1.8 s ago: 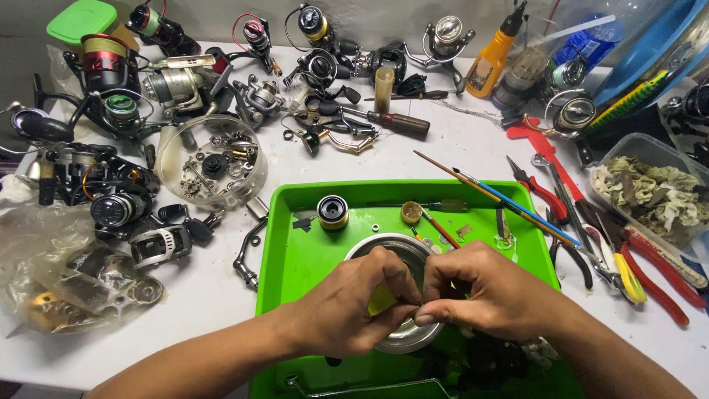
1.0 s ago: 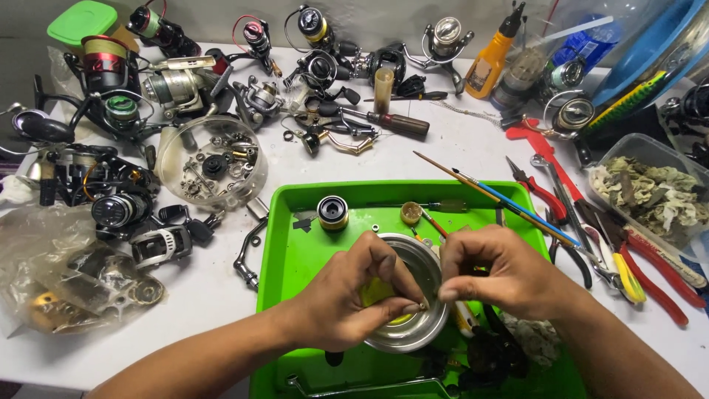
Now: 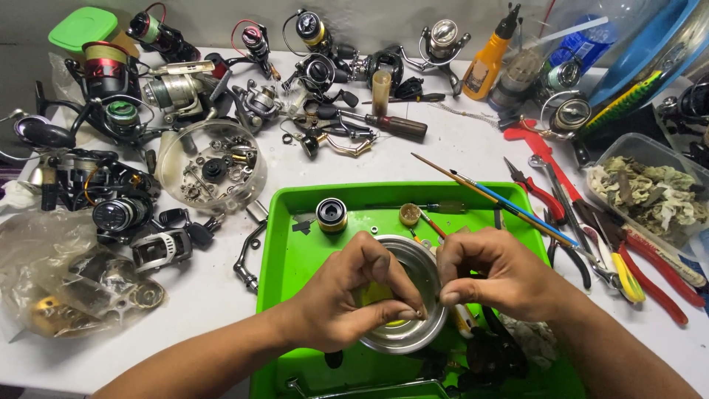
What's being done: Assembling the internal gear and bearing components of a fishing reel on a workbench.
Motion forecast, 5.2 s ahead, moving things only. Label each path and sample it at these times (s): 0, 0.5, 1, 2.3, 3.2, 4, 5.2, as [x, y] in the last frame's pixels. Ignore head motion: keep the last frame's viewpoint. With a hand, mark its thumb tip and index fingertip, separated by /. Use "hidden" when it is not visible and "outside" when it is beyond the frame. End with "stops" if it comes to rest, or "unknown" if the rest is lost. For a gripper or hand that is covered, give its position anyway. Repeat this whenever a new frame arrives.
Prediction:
small brass pin-like reel part: [421, 315] [420, 313] [418, 312] [418, 310] [418, 307] [416, 304] [413, 299]
left hand: [412, 311]/[383, 279] [411, 309]/[383, 285] [408, 313]/[388, 288] [409, 309]/[395, 284] [408, 303]/[387, 285] [407, 302]/[385, 286] [407, 293]/[379, 273]
right hand: [440, 300]/[453, 292] [420, 321]/[441, 309] [416, 324]/[435, 312] [414, 326]/[436, 312] [413, 321]/[432, 309] [416, 315]/[433, 303] [415, 314]/[441, 303]

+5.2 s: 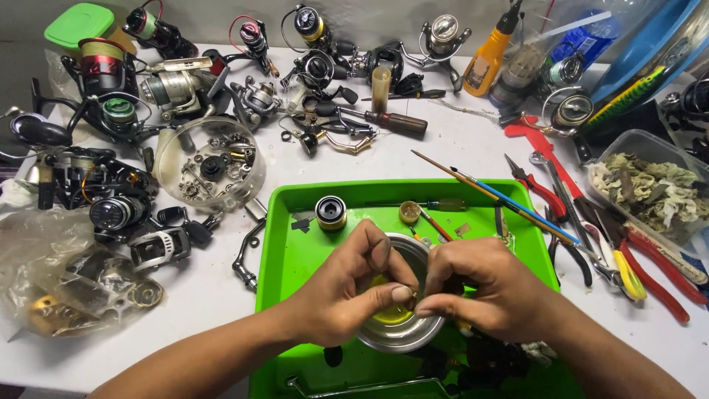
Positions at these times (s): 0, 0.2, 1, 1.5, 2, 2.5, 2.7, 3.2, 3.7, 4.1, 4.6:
small brass pin-like reel part: [413, 297] [414, 300] [401, 291] [404, 295] [408, 272] [409, 271] [408, 273] [411, 276] stops
left hand: [406, 292]/[379, 272] [409, 297]/[382, 279] [394, 286]/[369, 254] [395, 296]/[371, 260] [397, 277]/[375, 254] [399, 278]/[384, 257] [399, 281]/[387, 258] [394, 282]/[396, 267] [405, 278]/[403, 275] stops
right hand: [414, 313]/[441, 301] [414, 311]/[434, 300] [441, 248]/[445, 245] [434, 284]/[424, 268] [436, 270]/[427, 264] [425, 278]/[424, 269] [420, 281]/[420, 273] [420, 286]/[419, 279] [423, 287]/[424, 280] [418, 290]/[420, 280] [425, 293]/[419, 280]

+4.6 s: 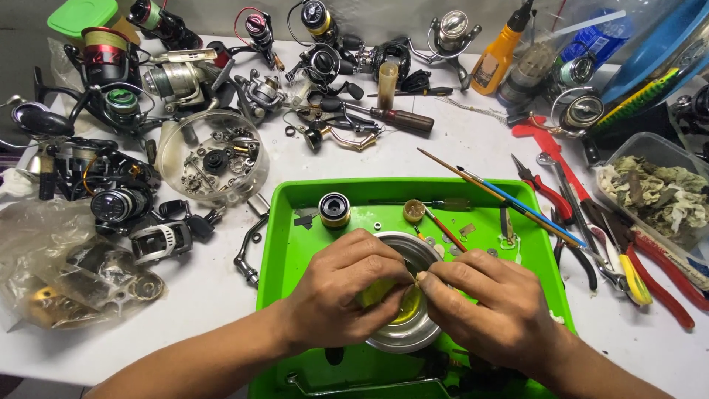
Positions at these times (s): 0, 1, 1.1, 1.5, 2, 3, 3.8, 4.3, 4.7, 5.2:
small brass pin-like reel part: [415, 280] [417, 279] [417, 279] [416, 279] [416, 279] [420, 279] [409, 280] [415, 276] [418, 275] [427, 246]
left hand: [410, 283]/[409, 277] [413, 285]/[410, 278] [413, 285]/[410, 278] [412, 283]/[412, 277] [413, 282]/[410, 276] [408, 280]/[412, 273] [399, 278]/[402, 276] [406, 277]/[405, 275] [406, 275]/[407, 276] [418, 245]/[425, 238]
right hand: [430, 293]/[424, 281] [431, 292]/[427, 279] [432, 294]/[427, 283] [433, 294]/[426, 280] [433, 296]/[424, 281] [432, 298]/[432, 284] [429, 294]/[435, 263] [431, 288]/[424, 271] [435, 279]/[433, 276] [446, 243]/[450, 239]

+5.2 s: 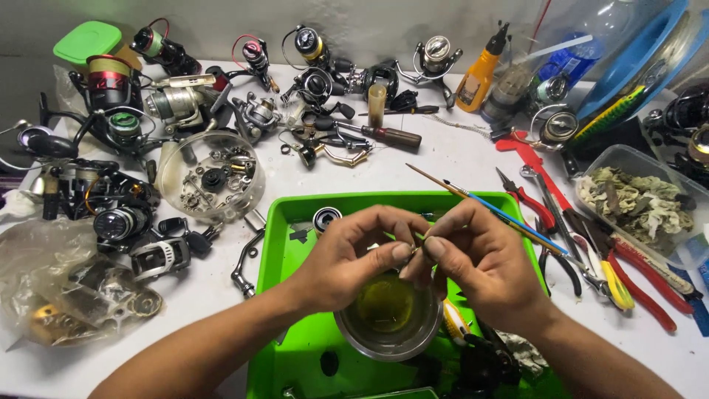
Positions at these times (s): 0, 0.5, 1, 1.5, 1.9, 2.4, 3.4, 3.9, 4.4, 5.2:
left hand: [404, 250]/[412, 243] [404, 263]/[412, 257] [409, 265]/[411, 260] [410, 265]/[411, 261] [408, 264]/[409, 262] [410, 265]/[411, 261] [409, 262]/[416, 252] [410, 263]/[411, 259] [410, 263]/[411, 261] [407, 256]/[412, 252]
right hand: [432, 247]/[436, 244] [427, 263]/[429, 260] [425, 262]/[436, 258] [424, 261]/[434, 259] [423, 264]/[434, 261] [422, 262]/[434, 261] [421, 262]/[433, 261] [422, 262]/[435, 260] [422, 261]/[434, 261] [434, 249]/[441, 248]

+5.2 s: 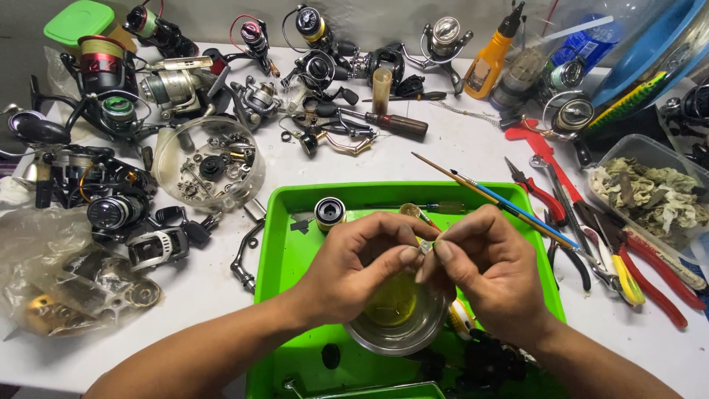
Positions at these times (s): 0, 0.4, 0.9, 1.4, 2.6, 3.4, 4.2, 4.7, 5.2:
right hand: [440, 246]/[447, 246] [437, 251]/[439, 243] [428, 264]/[434, 252] [424, 263]/[431, 252] [427, 263]/[435, 257] stops

